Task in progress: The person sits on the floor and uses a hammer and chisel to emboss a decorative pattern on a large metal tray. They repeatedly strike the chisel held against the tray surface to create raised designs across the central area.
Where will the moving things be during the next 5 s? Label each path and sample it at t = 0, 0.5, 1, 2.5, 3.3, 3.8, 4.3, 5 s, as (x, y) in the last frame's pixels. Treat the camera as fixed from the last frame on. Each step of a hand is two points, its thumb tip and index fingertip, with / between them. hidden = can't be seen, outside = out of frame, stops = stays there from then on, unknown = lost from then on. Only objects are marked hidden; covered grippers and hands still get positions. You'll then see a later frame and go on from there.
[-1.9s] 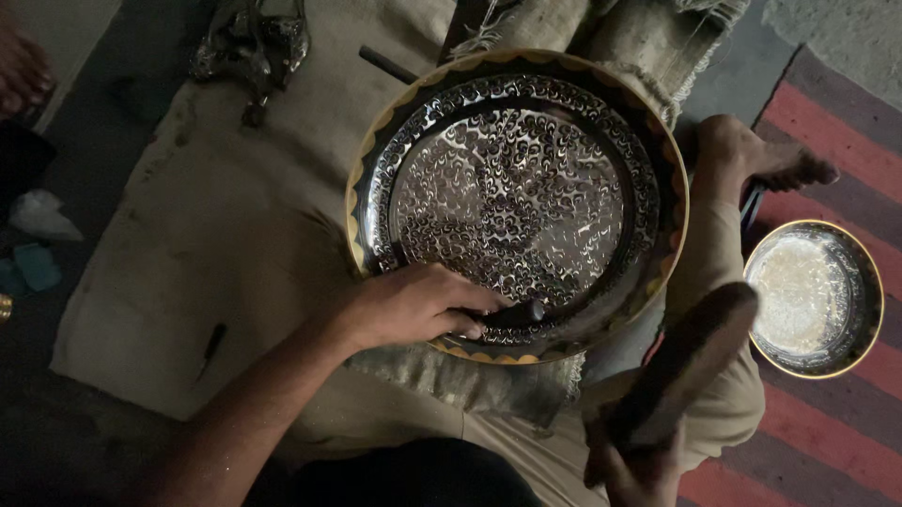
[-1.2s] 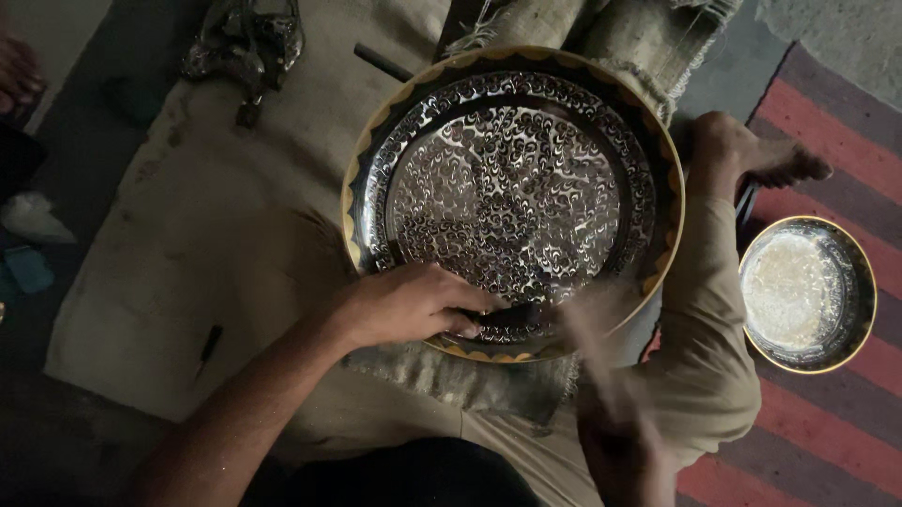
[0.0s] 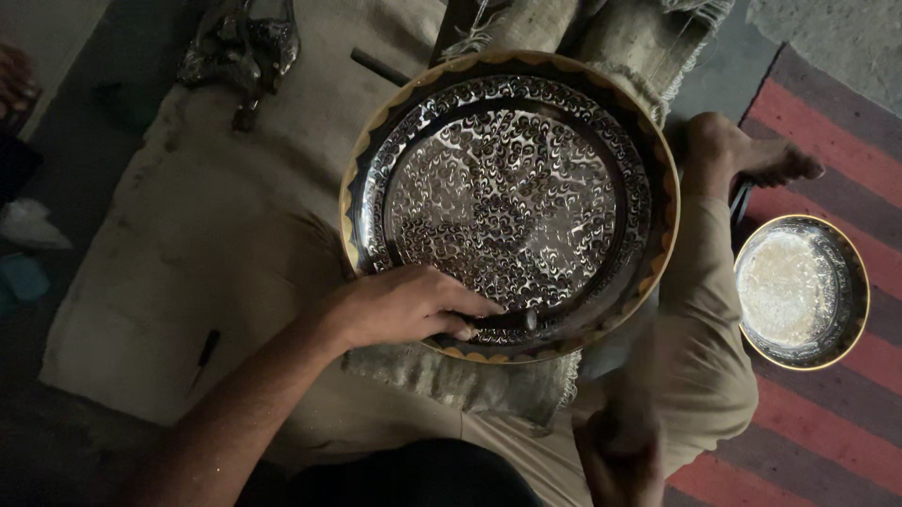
wooden mallet stick: (637, 387) (572, 369) (647, 253) (661, 239) (565, 297) (575, 300) (606, 288) (575, 307)
metal chisel: (507, 320) (502, 320) (484, 276) (486, 299) (489, 303) (497, 303) (506, 302) (505, 307)
left hand: (468, 338)/(505, 318) (467, 334)/(507, 317) (478, 321)/(498, 266) (488, 330)/(504, 290) (490, 332)/(505, 290) (488, 334)/(507, 293) (488, 334)/(512, 294) (487, 337)/(511, 303)
right hand: (597, 427)/(622, 392) (599, 425)/(616, 387) (594, 328)/(637, 291) (628, 348)/(683, 293) (620, 378)/(627, 316) (619, 384)/(635, 327) (613, 384)/(650, 325) (616, 388)/(633, 334)

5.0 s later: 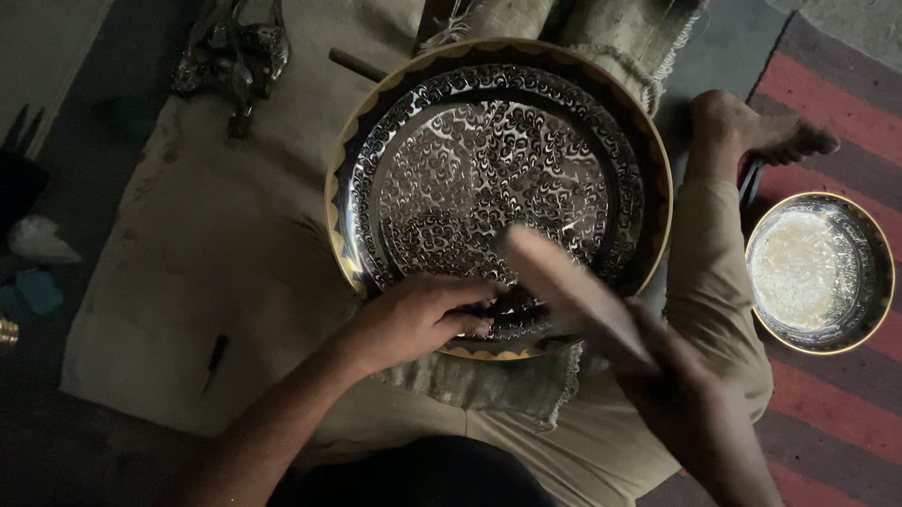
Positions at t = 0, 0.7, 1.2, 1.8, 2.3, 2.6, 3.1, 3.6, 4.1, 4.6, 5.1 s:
wooden mallet stick: (581, 299) (671, 273) (688, 302) (677, 323) (588, 349) (638, 351) (665, 274) (635, 266) (637, 229) (564, 269) (541, 276)
metal chisel: (507, 301) (511, 303) (512, 304) (513, 308) (504, 311) (479, 274) (482, 279) (470, 281) (486, 282) stops
left hand: (490, 332)/(513, 297) (491, 331)/(516, 291) (489, 331)/(516, 297) (484, 332)/(516, 300) (477, 330)/(506, 299) (472, 310)/(487, 274) (490, 319)/(503, 275) (476, 315)/(483, 267) (487, 314)/(498, 271) (483, 315)/(493, 271) (483, 317)/(486, 285)
right hand: (626, 380)/(641, 323) (622, 380)/(652, 346) (630, 384)/(667, 343) (613, 402)/(658, 358) (627, 428)/(645, 375) (599, 430)/(649, 373) (618, 362)/(662, 322) (596, 369)/(634, 319) (635, 350)/(665, 286) (623, 350)/(638, 276) (617, 351)/(616, 283)

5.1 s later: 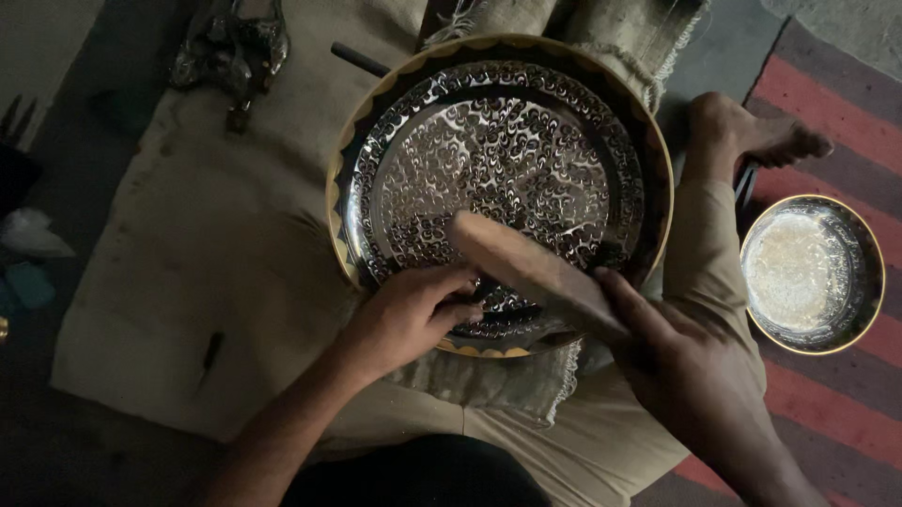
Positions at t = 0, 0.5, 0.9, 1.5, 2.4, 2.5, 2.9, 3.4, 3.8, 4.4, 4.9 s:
wooden mallet stick: (538, 275) (548, 270) (691, 208) (622, 272) (565, 279) (625, 251) (589, 290) (610, 288) (697, 246) (653, 260) (643, 294)
left hand: (480, 315)/(484, 283) (485, 313)/(494, 268) (479, 311)/(493, 272) (489, 314)/(501, 277) (484, 311)/(493, 261) (487, 309)/(495, 264) (487, 313)/(495, 268) (481, 316)/(493, 272) (483, 311)/(492, 265) (485, 315)/(493, 268) (483, 318)/(497, 271)
right hand: (613, 350)/(613, 282) (621, 338)/(617, 279) (616, 327)/(658, 289) (630, 361)/(677, 288) (624, 354)/(632, 288) (613, 342)/(635, 308) (634, 370)/(656, 313) (655, 361)/(680, 313) (636, 336)/(672, 292) (618, 344)/(650, 304) (626, 362)/(659, 314)

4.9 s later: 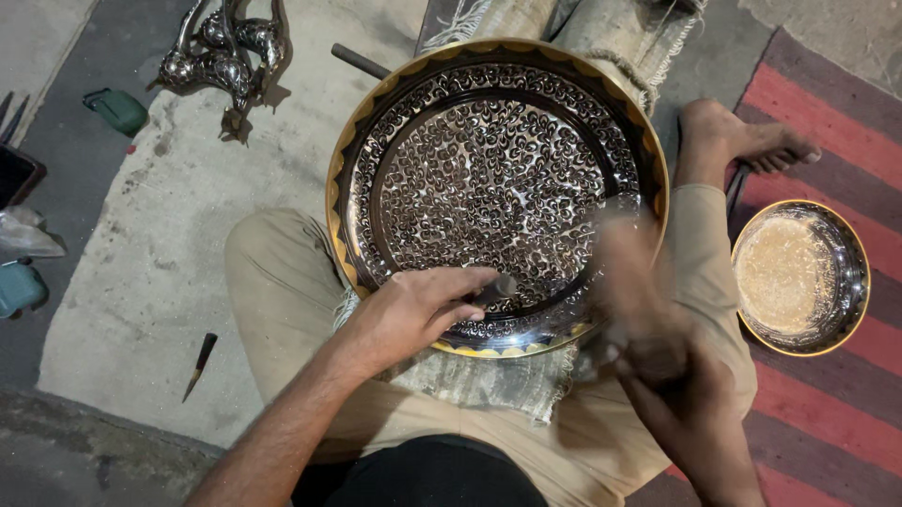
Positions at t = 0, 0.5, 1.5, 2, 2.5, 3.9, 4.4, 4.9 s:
wooden mallet stick: (637, 296) (688, 223) (779, 245) (616, 265) (582, 292) (690, 252) (590, 292) (590, 310)
metal chisel: (492, 292) (449, 277) (503, 285) (502, 283) (496, 294) (505, 291) (501, 294) (500, 298)
left hand: (480, 319)/(493, 273) (464, 306)/(472, 271) (500, 316)/(511, 268) (499, 313)/(507, 260) (502, 319)/(495, 282) (497, 320)/(508, 269) stops
right hand: (621, 363)/(652, 315) (629, 314)/(682, 291) (640, 331)/(678, 314) (634, 330)/(649, 285) (647, 341)/(661, 309) (633, 339)/(662, 303) (637, 351)/(651, 305) (636, 363)/(661, 328)

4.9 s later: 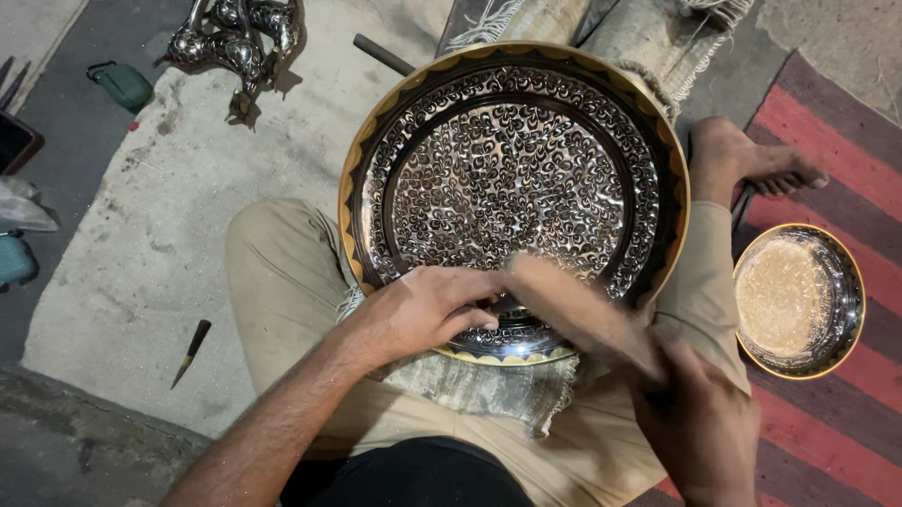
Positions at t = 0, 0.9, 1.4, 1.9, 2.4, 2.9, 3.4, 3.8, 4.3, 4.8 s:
wooden mallet stick: (589, 320) (620, 316) (605, 294) (570, 310) (666, 317) (606, 335) (710, 327) (609, 304) (699, 269) (654, 326)
left hand: (500, 328)/(511, 280) (492, 325)/(510, 276) (492, 324)/(512, 273) (490, 326)/(500, 284) (488, 327)/(508, 285) (487, 323)/(504, 279) (501, 336)/(517, 283) (500, 332)/(518, 279) (498, 332)/(518, 282) (481, 336)/(504, 284)
right hand: (631, 376)/(659, 343) (649, 393)/(688, 355) (621, 374)/(643, 331) (636, 378)/(646, 330) (623, 373)/(659, 348) (656, 405)/(683, 361) (627, 403)/(665, 361) (634, 383)/(656, 326) (641, 368)/(664, 323) (633, 394)/(675, 349)

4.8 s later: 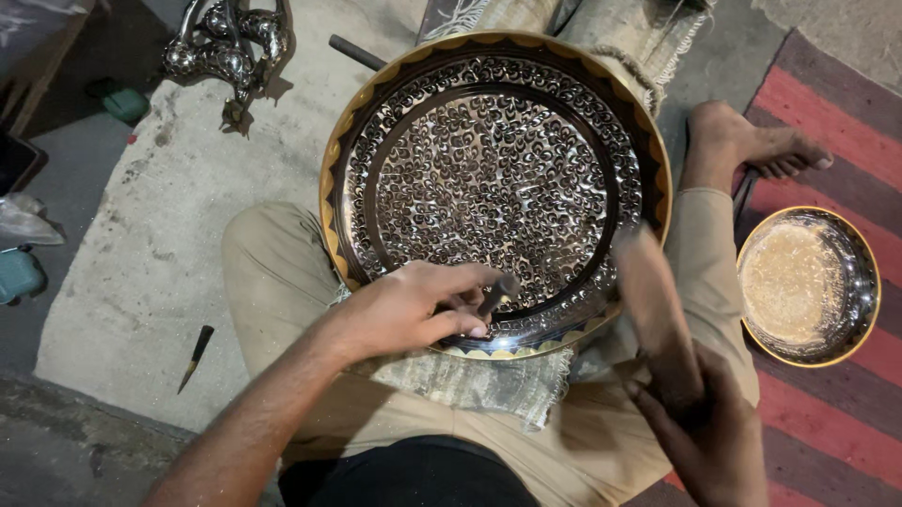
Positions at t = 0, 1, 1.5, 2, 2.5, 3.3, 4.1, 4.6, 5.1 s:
wooden mallet stick: (657, 317) (603, 330) (660, 326) (651, 316) (592, 333) (670, 360) (650, 388) (602, 360) (579, 317)
left hand: (479, 332)/(501, 279) (489, 330)/(510, 276) (485, 330)/(510, 281) (479, 325)/(505, 281) (484, 329)/(515, 285) (482, 333)/(516, 293) (478, 331)/(514, 295) (465, 323)/(490, 273) (474, 325)/(499, 276)
right hand: (637, 387)/(679, 339) (641, 386)/(665, 336) (608, 402)/(637, 359) (613, 392)/(645, 351) (604, 407)/(643, 347) (596, 405)/(641, 373) (593, 416)/(638, 373) (588, 435)/(634, 381) (609, 423)/(637, 363)

